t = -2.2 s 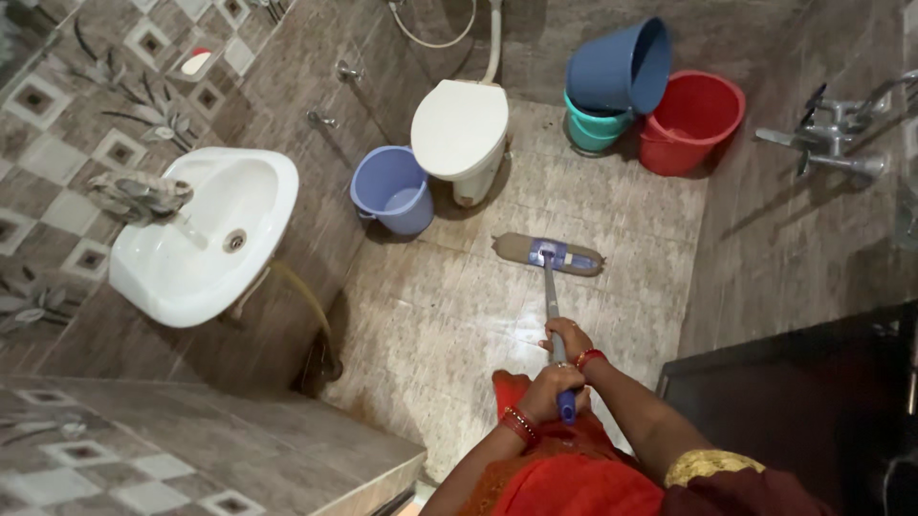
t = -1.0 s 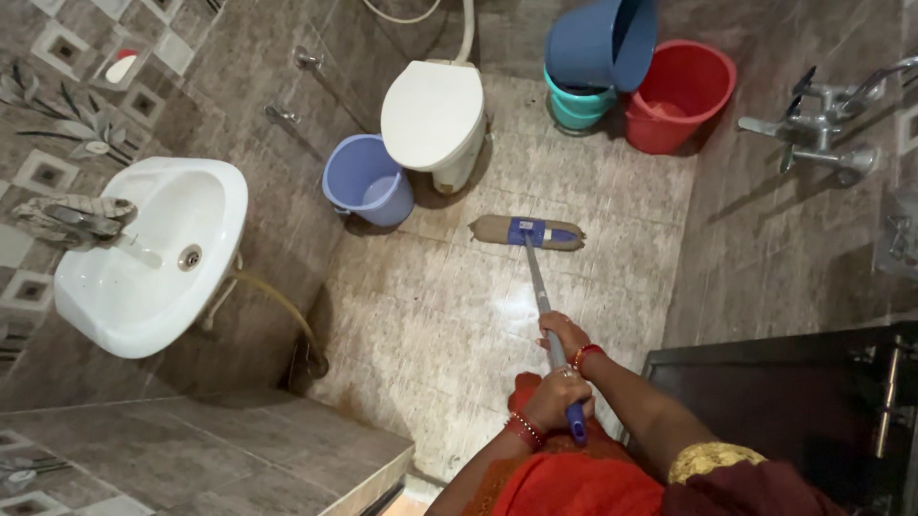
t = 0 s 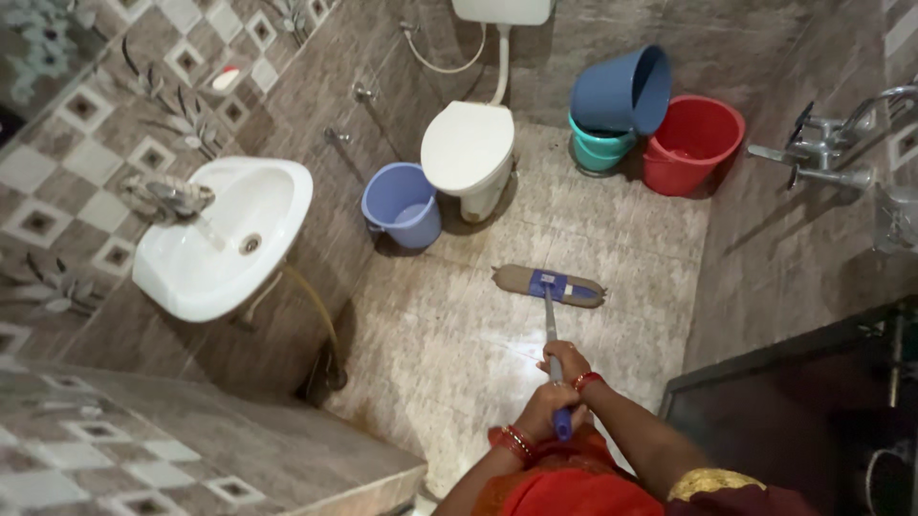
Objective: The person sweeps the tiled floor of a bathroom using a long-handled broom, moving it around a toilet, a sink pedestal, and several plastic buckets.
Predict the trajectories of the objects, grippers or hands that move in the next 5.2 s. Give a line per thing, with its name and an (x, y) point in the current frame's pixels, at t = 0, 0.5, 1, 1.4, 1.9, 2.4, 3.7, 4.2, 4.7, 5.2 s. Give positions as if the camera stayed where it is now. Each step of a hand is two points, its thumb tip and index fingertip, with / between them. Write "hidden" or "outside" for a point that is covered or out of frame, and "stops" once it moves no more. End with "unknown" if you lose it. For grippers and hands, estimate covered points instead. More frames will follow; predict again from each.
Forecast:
long-handled flat mop with blue fittings: (551, 318) (552, 284) (556, 286) (548, 308) (551, 317) (551, 285) (546, 313) (549, 289) (545, 296) (539, 310)
left hand: (583, 410)/(571, 410) (594, 408)/(586, 405) (597, 403)/(588, 401) (590, 409)/(575, 411) (593, 413)/(581, 416) (604, 403)/(592, 403) (588, 405)/(572, 406) (598, 402)/(591, 402) (585, 395)/(571, 397) (578, 412)/(564, 412)
right hand: (538, 359)/(539, 352) (550, 333)/(555, 343) (557, 326)/(553, 334) (538, 355)/(538, 350) (548, 342)/(547, 351) (555, 327)/(554, 338) (538, 354)/(538, 353) (553, 327)/(550, 332) (542, 328)/(541, 337) (536, 341)/(536, 351)

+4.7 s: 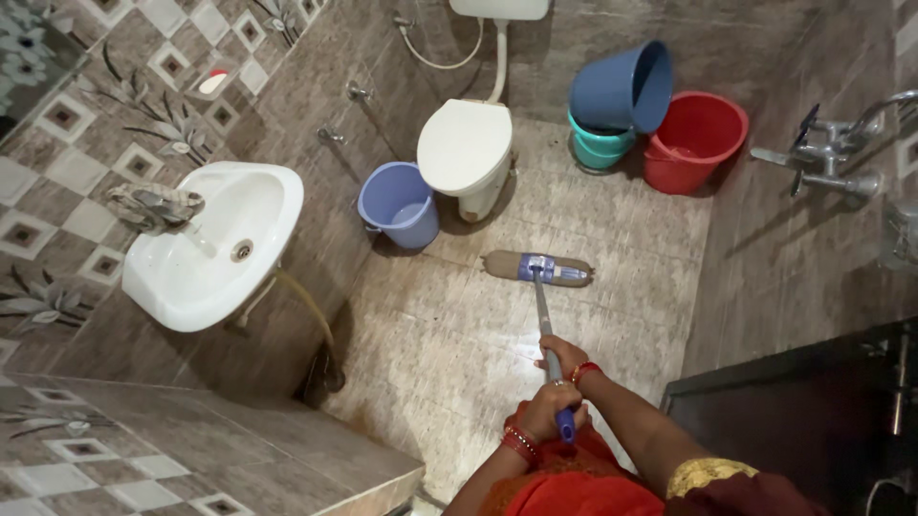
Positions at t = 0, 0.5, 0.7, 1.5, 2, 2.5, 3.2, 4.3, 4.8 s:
long-handled flat mop with blue fittings: (542, 305) (536, 319) (534, 311) (531, 306) (524, 324) (534, 298) (531, 305) (523, 298) (522, 319)
left hand: (584, 408)/(570, 411) (577, 425)/(563, 426) (579, 410)/(565, 412) (574, 408)/(560, 410) (565, 418)/(555, 418) (579, 388)/(562, 393) (575, 399)/(558, 402) (569, 372)/(555, 376) (567, 399)/(554, 403)
right hand: (541, 337)/(539, 346) (534, 351)/(534, 360) (527, 359)/(525, 348) (534, 340)/(530, 347) (518, 359)/(516, 357) (534, 331)/(533, 335) (532, 338)/(528, 342) (524, 318)/(523, 327) (522, 335)/(524, 348)

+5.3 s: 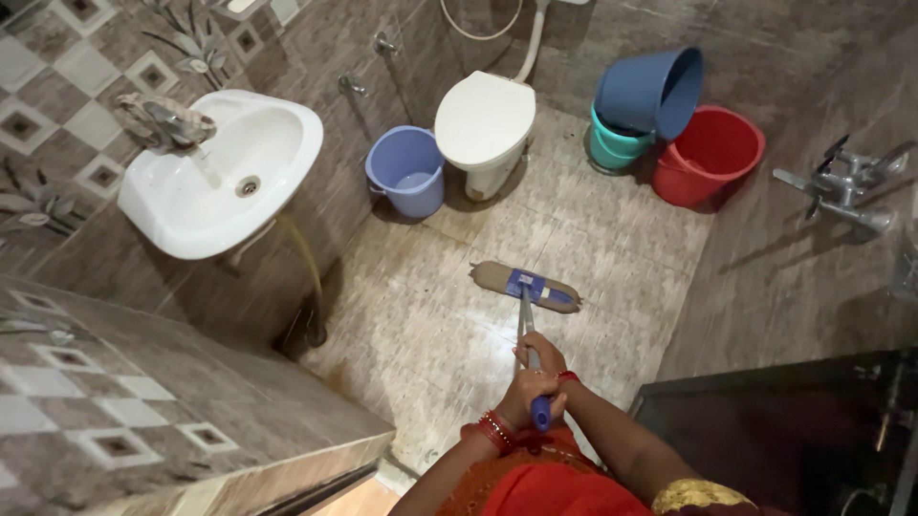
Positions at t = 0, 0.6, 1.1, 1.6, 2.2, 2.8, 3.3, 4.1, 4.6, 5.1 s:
long-handled flat mop with blue fittings: (526, 312) (532, 275) (518, 315) (509, 326) (514, 280) (516, 333) (511, 336) (532, 278) (527, 336) (534, 287)
left hand: (563, 396)/(546, 398) (566, 359)/(554, 359) (547, 401)/(538, 398) (527, 402)/(512, 410) (524, 325)/(516, 336) (530, 416)/(511, 423) (522, 437)/(505, 440) (564, 378)/(552, 374) (541, 455)/(521, 445) (551, 392)/(538, 390)
right hand: (514, 348)/(522, 345) (531, 305)/(529, 313) (502, 361)/(511, 348) (484, 365)/(497, 367) (495, 321)/(504, 320) (495, 371)/(505, 375) (489, 384)/(498, 387) (524, 312)/(522, 323) (506, 381)/(514, 385) (518, 330)/(517, 333)

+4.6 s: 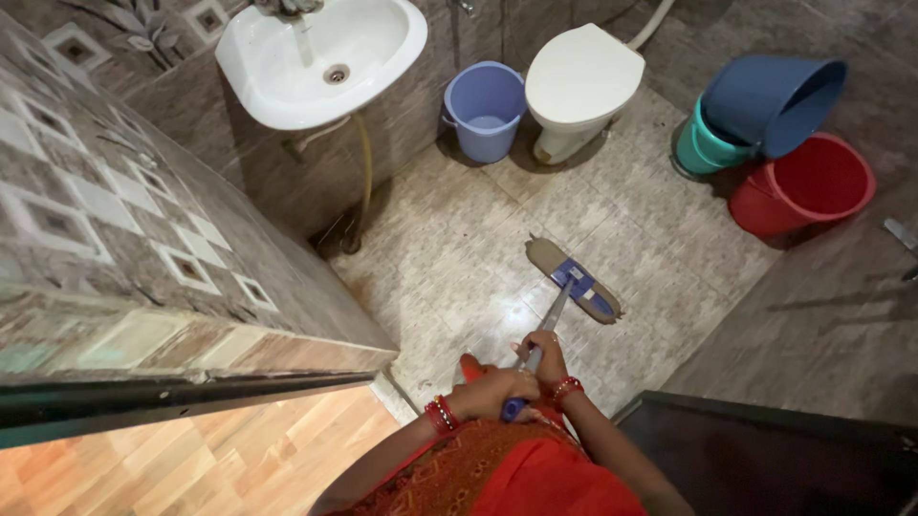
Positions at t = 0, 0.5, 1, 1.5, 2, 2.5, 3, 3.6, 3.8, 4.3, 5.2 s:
long-handled flat mop with blue fittings: (556, 308) (579, 264) (591, 256) (567, 306) (580, 287) (619, 244) (590, 301) (607, 298) (632, 277) (645, 268) (617, 295)
left hand: (538, 419)/(522, 404) (565, 366)/(552, 361) (582, 365)/(574, 356) (532, 419)/(535, 409) (552, 400)/(549, 391) (605, 356)/(597, 346) (547, 416)/(555, 404) (569, 420)/(566, 409) (585, 397)/(586, 389) (599, 382)/(596, 374) (554, 395)/(553, 384)
right hand: (519, 344)/(526, 350) (547, 301)/(545, 303) (569, 285)/(564, 290) (526, 349)/(532, 340) (538, 344)/(545, 325) (599, 286)/(590, 286) (550, 337)/(553, 326) (563, 347)/(562, 341) (590, 325)/(583, 322) (601, 320)/(598, 306) (558, 334)/(559, 333)

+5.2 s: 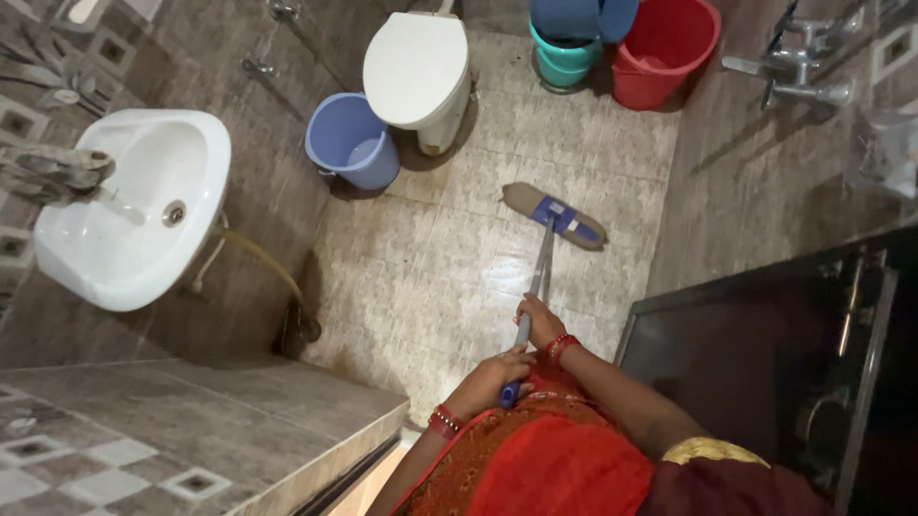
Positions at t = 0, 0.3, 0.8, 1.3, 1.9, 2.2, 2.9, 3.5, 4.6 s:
long-handled flat mop with blue fittings: (542, 258) (560, 203) (558, 214) (539, 285) (568, 211) (582, 196) (562, 274) (587, 220) (525, 265)
left hand: (530, 387)/(526, 376) (553, 315)/(554, 305) (551, 335)/(549, 326) (512, 421)/(508, 404) (541, 324)/(532, 315) (570, 310)/(565, 299) (527, 400)/(514, 389) (554, 335)/(553, 326) (497, 382)/(490, 375)
right hand: (518, 318)/(520, 316) (543, 250)/(538, 259) (538, 271)/(532, 265) (515, 340)/(513, 333) (540, 264)/(537, 262) (555, 253)/(557, 244) (521, 321)/(527, 317) (553, 265)/(549, 272) (480, 336)/(487, 309)

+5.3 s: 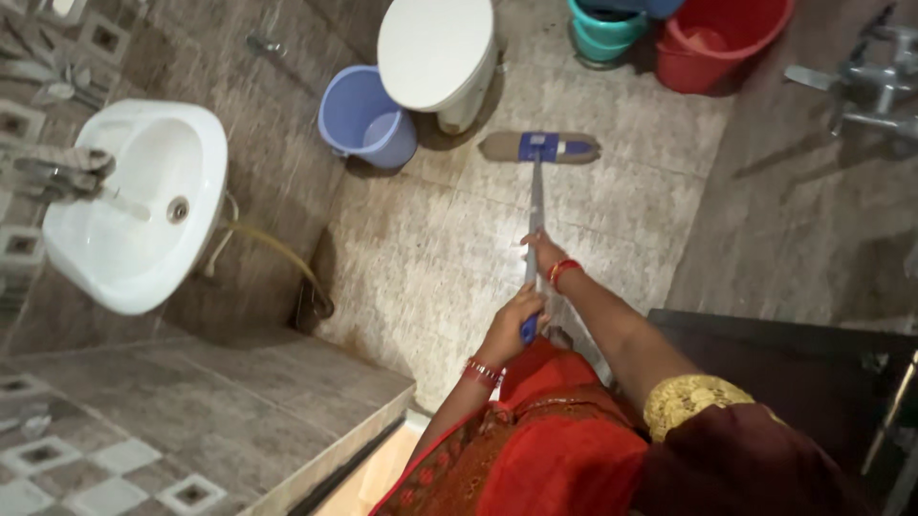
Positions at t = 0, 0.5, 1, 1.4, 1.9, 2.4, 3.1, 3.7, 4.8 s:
long-handled flat mop with blue fittings: (536, 195) (516, 243) (459, 371) (428, 333) (414, 265) (424, 281) (435, 440) (443, 366) (465, 430)
left hand: (547, 316)/(543, 306) (525, 374)/(519, 363) outside (467, 466)/(459, 457) (457, 358)/(449, 351) (478, 398)/(471, 393) outside outside outside
right hand: (524, 236)/(520, 234) (501, 298)/(502, 287) (471, 412)/(464, 398) (458, 369)/(446, 364) (435, 301)/(421, 298) (435, 312)/(434, 317) (455, 474)/(441, 459) (463, 399)/(450, 394) (474, 452)/(474, 440)

